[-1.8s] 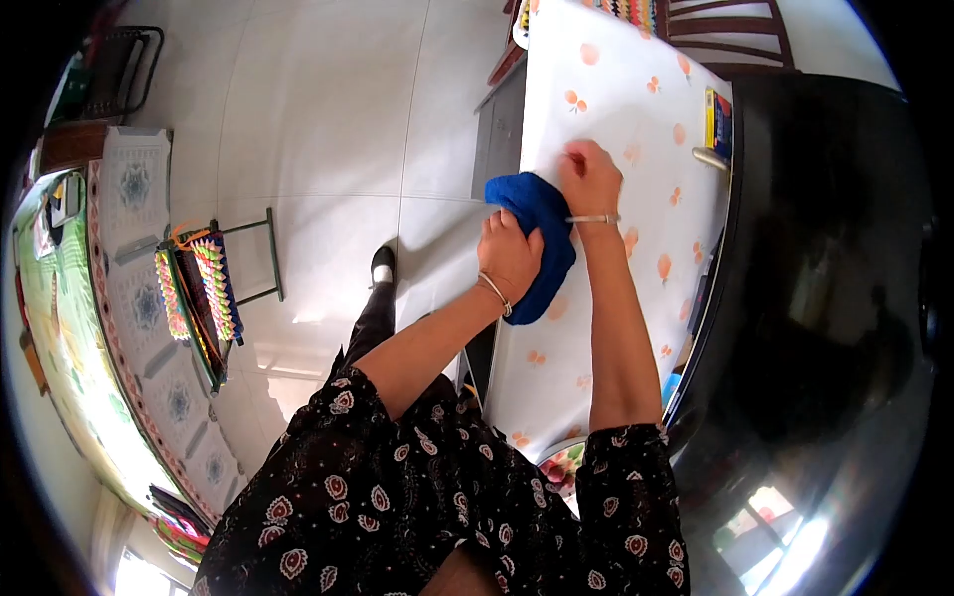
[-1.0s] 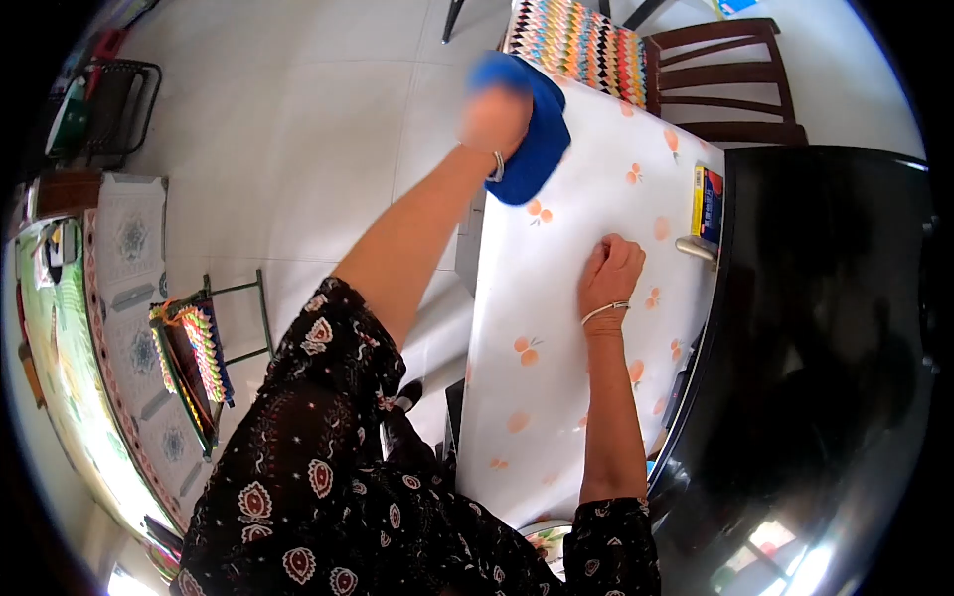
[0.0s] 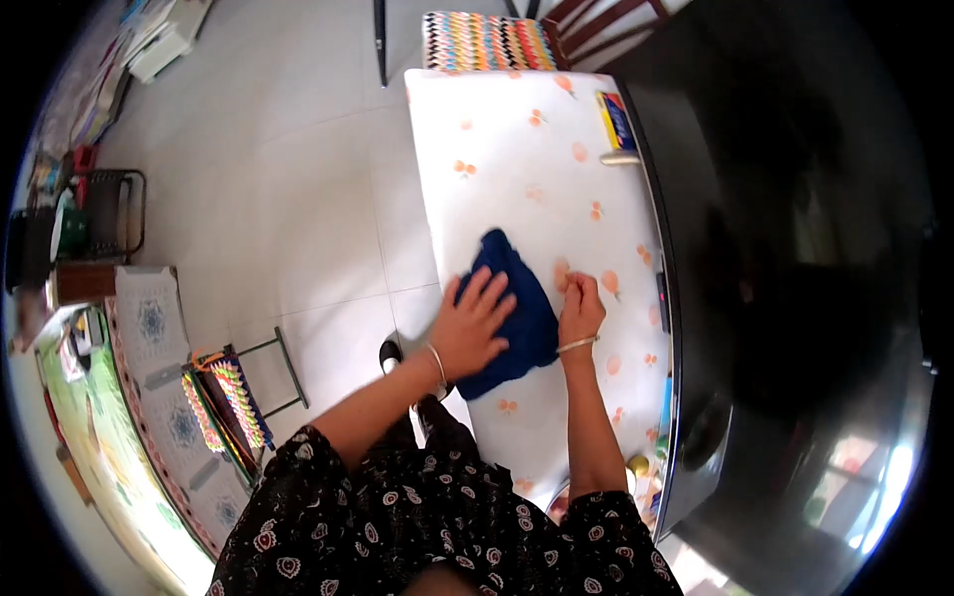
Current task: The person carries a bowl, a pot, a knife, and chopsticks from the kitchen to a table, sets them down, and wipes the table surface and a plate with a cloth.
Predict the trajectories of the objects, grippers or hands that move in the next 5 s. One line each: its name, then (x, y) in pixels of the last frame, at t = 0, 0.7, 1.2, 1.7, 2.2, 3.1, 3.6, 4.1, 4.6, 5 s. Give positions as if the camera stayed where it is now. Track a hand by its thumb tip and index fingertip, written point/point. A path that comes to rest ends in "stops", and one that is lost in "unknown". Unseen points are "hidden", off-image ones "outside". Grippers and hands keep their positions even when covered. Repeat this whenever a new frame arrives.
blue cloth: (510, 316) (579, 325) (550, 203) (580, 198) (573, 188) (581, 201) (579, 202) (579, 203) (558, 190) (546, 154)
left hand: (506, 339)/(513, 297) (494, 237)/(496, 202) (479, 219)/(481, 183) (462, 220)/(464, 183) stops
right hand: (572, 284)/(568, 278) (524, 308)/(555, 279) (482, 175)/(490, 146) (542, 155)/(565, 132) (550, 169)/(549, 145) (539, 202)/(530, 183) (537, 197)/(528, 179) (538, 198)/(530, 181) (512, 194)/(521, 168) (521, 152)/(529, 130)

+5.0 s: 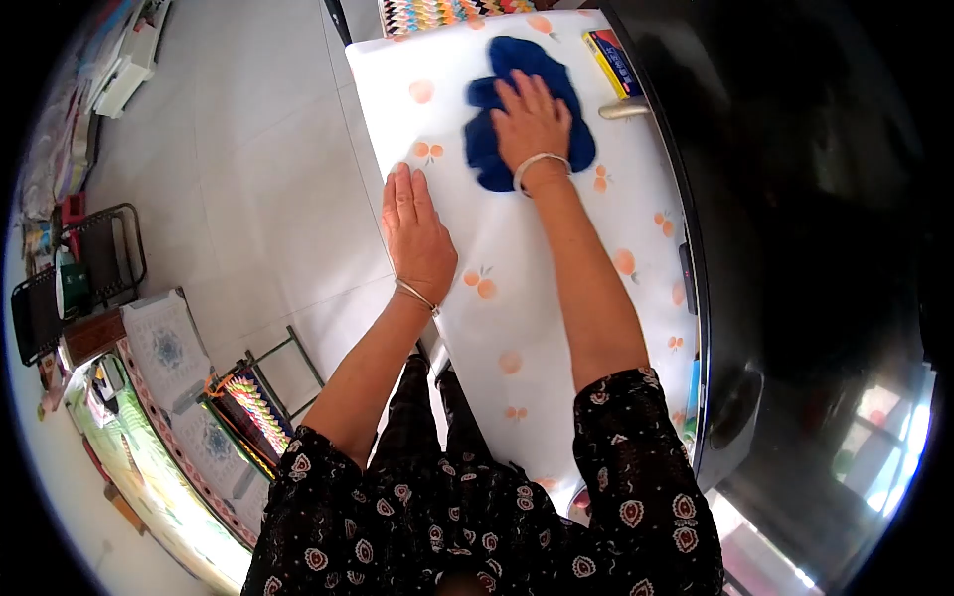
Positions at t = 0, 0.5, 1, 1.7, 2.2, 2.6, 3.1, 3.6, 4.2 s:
blue cloth: (528, 116) (630, 202) (615, 190) (603, 178) (638, 284) (646, 359) (701, 377) (667, 204) (609, 63)
right hand: (495, 118)/(502, 89) (613, 183)/(635, 160) (586, 159)/(618, 143) (576, 177)/(597, 152) (616, 285)/(642, 262) (652, 360)/(665, 350) (704, 389)/(716, 390) (668, 192)/(682, 180) (612, 57)/(618, 40)

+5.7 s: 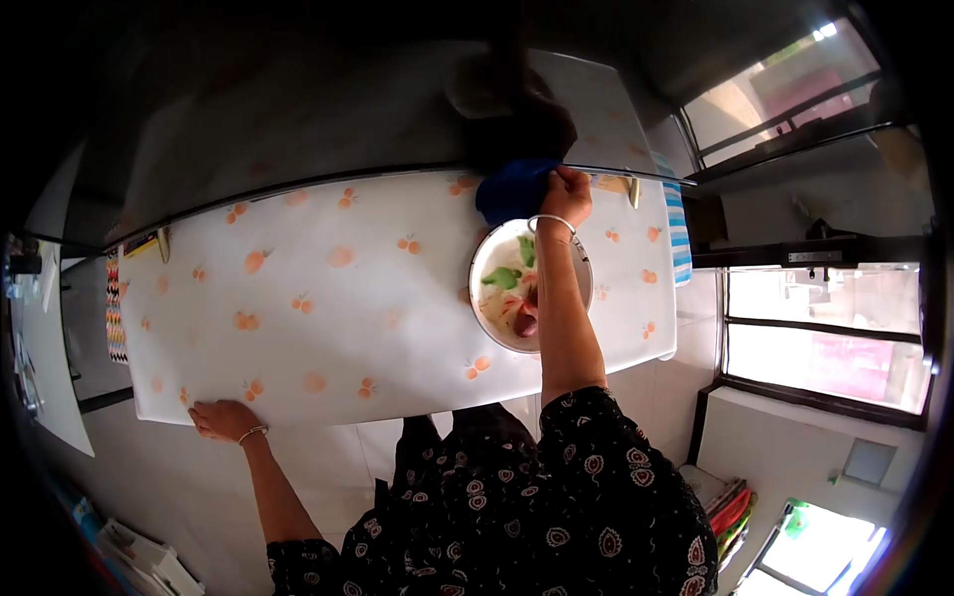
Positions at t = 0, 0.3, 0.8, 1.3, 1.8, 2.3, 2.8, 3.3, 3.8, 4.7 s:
blue cloth: (517, 191) (573, 187) (646, 200) (658, 196) (582, 203) (610, 275) (569, 349) (456, 358) (377, 346) (381, 349)
right hand: (551, 174)/(558, 170) (609, 176)/(615, 173) (683, 183)/(683, 180) (676, 190)/(675, 187) (593, 201)/(602, 183) (610, 290)/(620, 266) (544, 359)/(569, 343) (424, 399)/(445, 372) (367, 381)/(370, 341) (531, 280)/(568, 254)

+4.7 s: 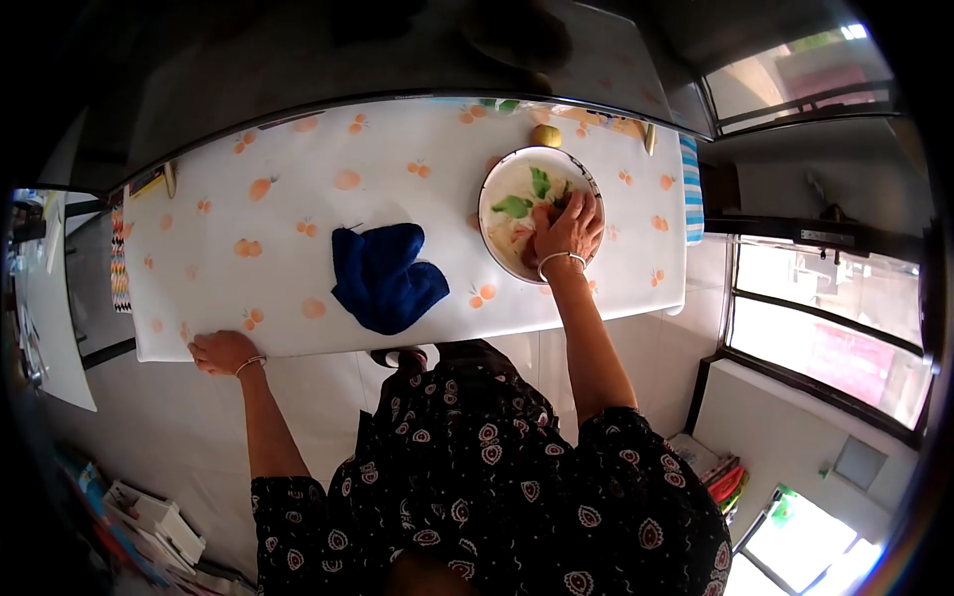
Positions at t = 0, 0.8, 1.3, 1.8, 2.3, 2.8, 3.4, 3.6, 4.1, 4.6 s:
blue cloth: (385, 276) (385, 276) (385, 276) (385, 276) (385, 276) (385, 276) (385, 276) (385, 276) (469, 288) (560, 218)
three dark red plums: (566, 213) (567, 210) (569, 208) (465, 180) (423, 188) stops
two dark red plums: (541, 252) (541, 252) (541, 252) (541, 252) (541, 252) (544, 249) (442, 155) stops
left hand: (214, 336)/(199, 337) (214, 337)/(199, 337) (215, 336)/(200, 336) (215, 335)/(200, 337) (215, 334)/(199, 336) (213, 335)/(199, 337) (212, 335)/(200, 337) (212, 336)/(200, 337) (241, 297)/(235, 285) (485, 210)/(487, 180)
right hand: (542, 212)/(581, 189) (540, 223)/(565, 191) (556, 211)/(569, 192) (463, 192)/(460, 171) (447, 202)/(457, 170) (524, 263)/(535, 241) (417, 156)/(437, 138) (381, 250)/(380, 222) (481, 299)/(487, 281) (569, 235)/(583, 223)

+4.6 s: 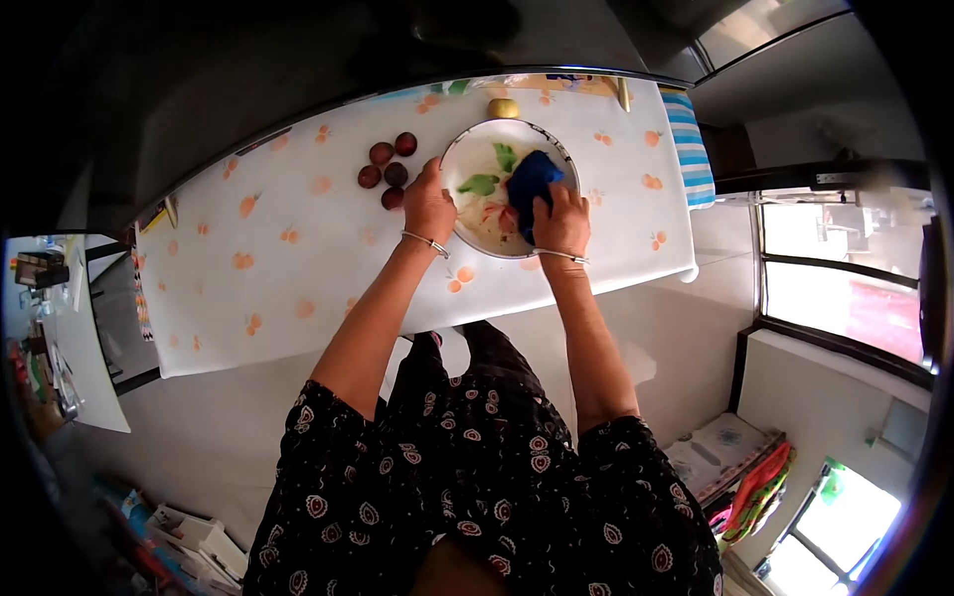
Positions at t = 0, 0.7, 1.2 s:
floral enamel plate: (508, 188) (525, 214) (521, 214)
left hand: (444, 191)/(440, 161) (472, 175)/(480, 153) (469, 178)/(477, 156)
right hand: (536, 202)/(549, 187) (516, 195)/(523, 169) (543, 186)/(547, 180)

